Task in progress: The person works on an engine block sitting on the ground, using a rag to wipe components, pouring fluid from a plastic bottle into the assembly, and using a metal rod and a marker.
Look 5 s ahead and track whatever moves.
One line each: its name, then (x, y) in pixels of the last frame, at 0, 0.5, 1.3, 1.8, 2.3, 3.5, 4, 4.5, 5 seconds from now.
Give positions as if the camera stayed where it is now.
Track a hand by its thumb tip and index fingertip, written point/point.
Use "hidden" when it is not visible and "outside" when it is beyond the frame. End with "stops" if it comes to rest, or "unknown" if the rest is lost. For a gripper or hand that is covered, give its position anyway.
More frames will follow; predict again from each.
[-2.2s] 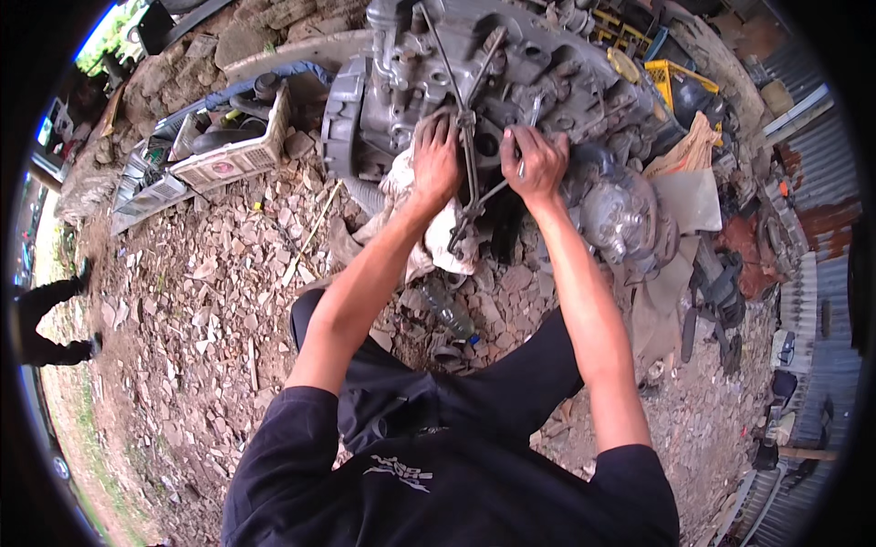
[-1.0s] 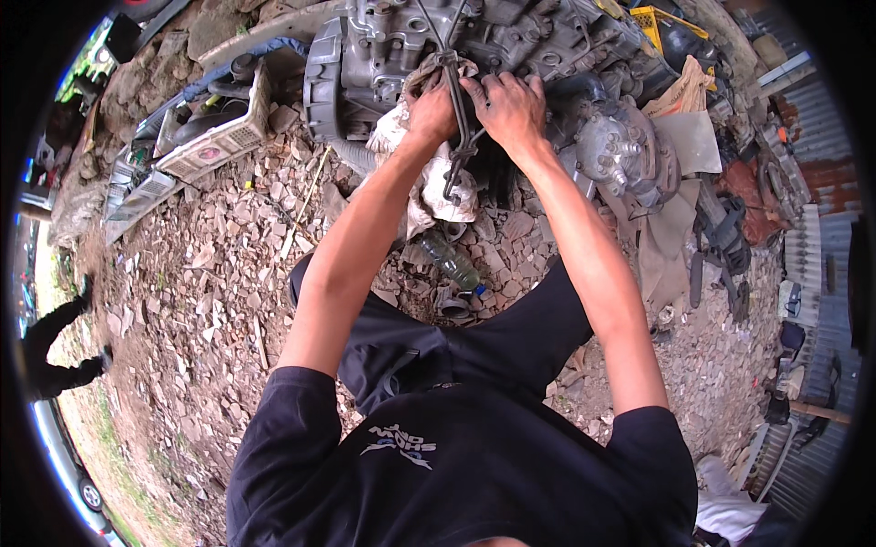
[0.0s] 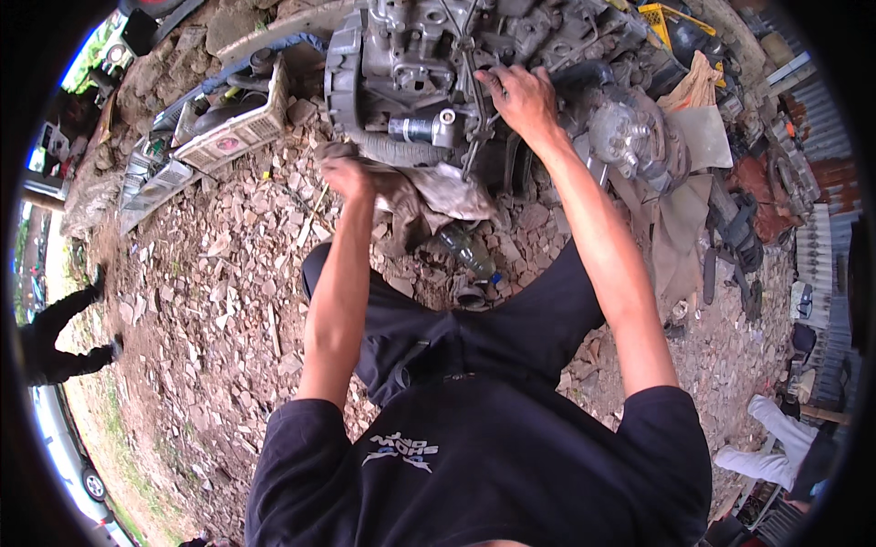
dirty white rag: (418, 196) (405, 223) stops
clear plastic bottle with blue cap: (467, 252) (477, 258) (471, 234) (462, 138) (528, 109) (553, 39) (544, 41) (547, 35) (513, 91)
left hand: (329, 151)/(333, 153) (476, 265)/(482, 244) (482, 250)/(466, 220) (473, 137)/(449, 119) (495, 63)/(497, 84) (477, 20)/outside (480, 18)/outside (474, 19)/outside (505, 53)/(456, 37)
right hand: (476, 79)/(495, 76) (476, 81)/(492, 78) (482, 109)/(495, 105) (503, 94)/(500, 82) (520, 115)/(522, 110) (539, 12)/(538, 30) (525, 17)/(536, 36) (527, 11)/(531, 24) (511, 86)/(520, 93)

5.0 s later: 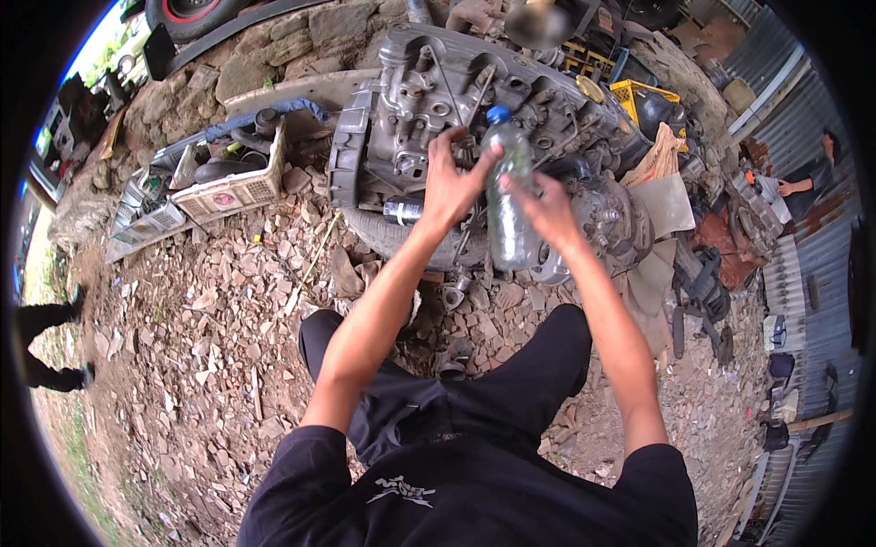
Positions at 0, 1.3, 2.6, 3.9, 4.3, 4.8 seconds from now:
clear plastic bottle with blue cap: (508, 191) (444, 213) (442, 202) stops
thin metal rod tool: hidden (510, 188) (509, 142) (514, 136) (514, 135) (506, 134)
left hand: (500, 152)/(456, 132) (460, 205)/(443, 176) (464, 195)/(443, 168) stops
right hand: (504, 184)/(507, 187) (506, 182)/(507, 174) (504, 137)/(506, 131) (506, 128)/(504, 124) stops

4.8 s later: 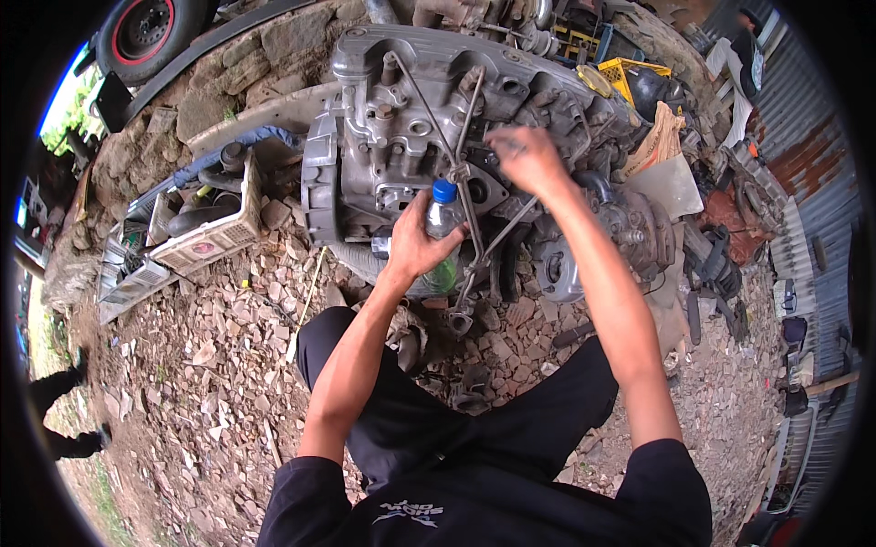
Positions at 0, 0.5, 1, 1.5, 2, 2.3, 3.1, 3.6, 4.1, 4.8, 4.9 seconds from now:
thin metal rod tool: (501, 146) (504, 153) (498, 147) (495, 153) (508, 130) (505, 147) (495, 161) (517, 140) (518, 137) (504, 145) (517, 132)
left hand: (461, 229)/(434, 195) (462, 228)/(435, 191) (455, 226)/(423, 191) (450, 230)/(418, 195) (450, 230)/(417, 194) (446, 231)/(413, 195) (460, 225)/(432, 191) stops
right hand: (501, 141)/(491, 137) (492, 158)/(485, 148) (491, 162)/(478, 145) (489, 144)/(483, 140) (492, 126)/(495, 123) (491, 141)/(493, 137) stops

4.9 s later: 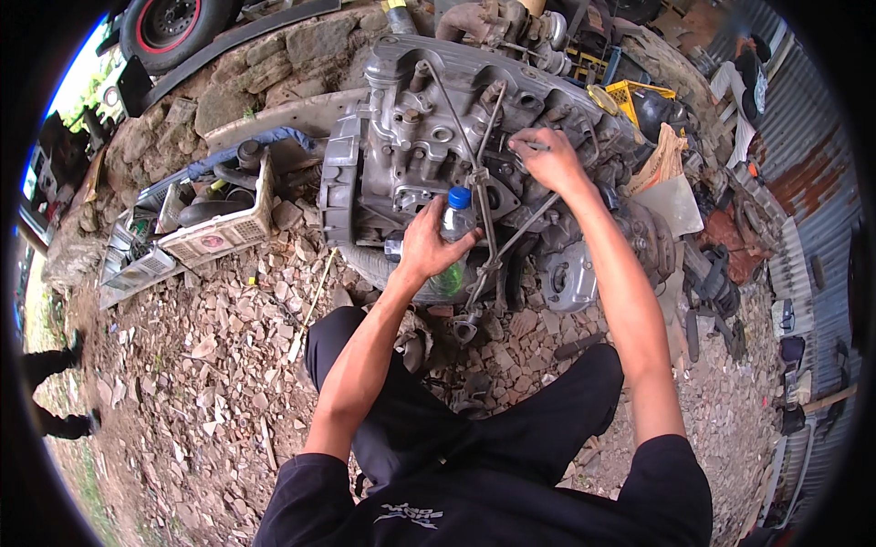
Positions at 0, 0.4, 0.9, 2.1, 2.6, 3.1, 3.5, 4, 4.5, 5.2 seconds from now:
thin metal rod tool: (530, 145) (525, 155) (502, 168) (513, 153) (504, 179) (504, 163) (504, 165) (512, 155) (530, 144) (528, 148)
right hand: (506, 152)/(510, 149) (507, 157)/(506, 154) (498, 168)/(495, 153) (495, 161)/(494, 151) (498, 169)/(497, 160) (493, 166)/(492, 158) (491, 166)/(489, 156) (495, 160)/(495, 152) (507, 138)/(520, 140) (514, 152)/(513, 144)

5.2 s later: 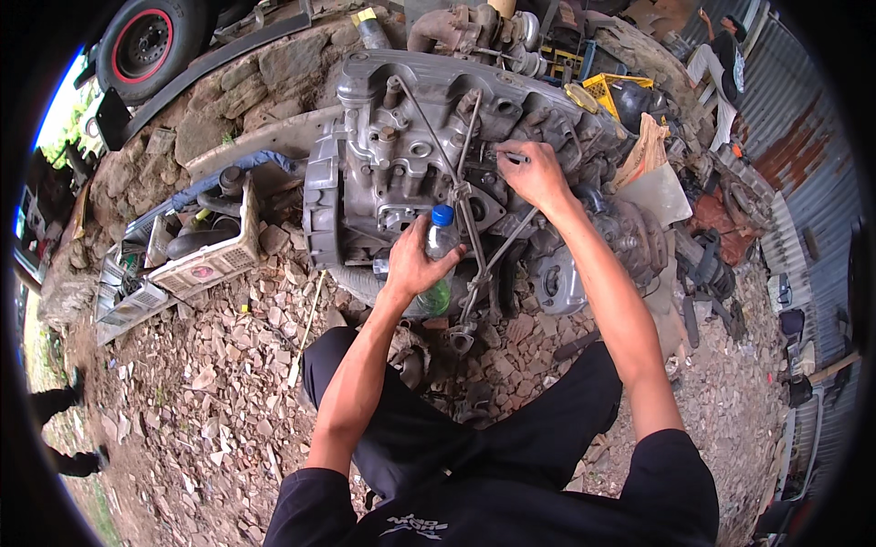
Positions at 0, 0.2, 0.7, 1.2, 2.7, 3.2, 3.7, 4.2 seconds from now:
thin metal rod tool: (509, 156) (518, 157) (505, 179) (499, 188) (499, 181) (508, 198) stops
right hand: (495, 161)/(494, 153) (502, 163)/(497, 158) (500, 172)/(491, 164) (494, 182)/(490, 175) (487, 193)/(487, 184) (501, 194)/(494, 185) (505, 200)/(498, 191) (494, 195)/(491, 187)

